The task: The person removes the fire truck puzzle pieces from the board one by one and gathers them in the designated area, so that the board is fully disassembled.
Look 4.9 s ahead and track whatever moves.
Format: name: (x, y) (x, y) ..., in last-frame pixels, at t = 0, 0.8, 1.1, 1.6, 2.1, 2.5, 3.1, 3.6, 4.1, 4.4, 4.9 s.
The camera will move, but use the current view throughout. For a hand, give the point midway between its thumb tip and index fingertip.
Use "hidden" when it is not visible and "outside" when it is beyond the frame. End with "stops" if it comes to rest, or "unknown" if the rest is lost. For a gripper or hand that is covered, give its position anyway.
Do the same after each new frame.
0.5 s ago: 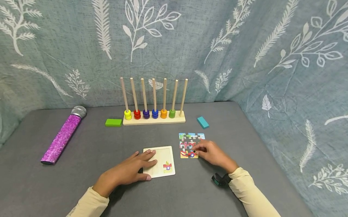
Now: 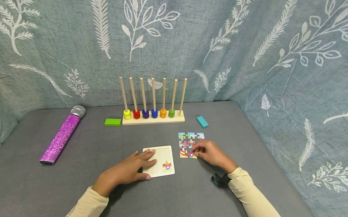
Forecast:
red and yellow corner puzzle piece with firefighter: (167, 166) (167, 166) (167, 166) (167, 167) (167, 166) (166, 166) (165, 167) (173, 163) (185, 156) (194, 154) (202, 151)
left hand: (148, 167) (151, 165) (154, 166) (155, 165) unknown
right hand: (187, 150) (179, 152) (172, 157) (164, 160) (161, 162) (159, 160) (158, 163) (165, 157) (177, 152) (185, 150) (193, 147)

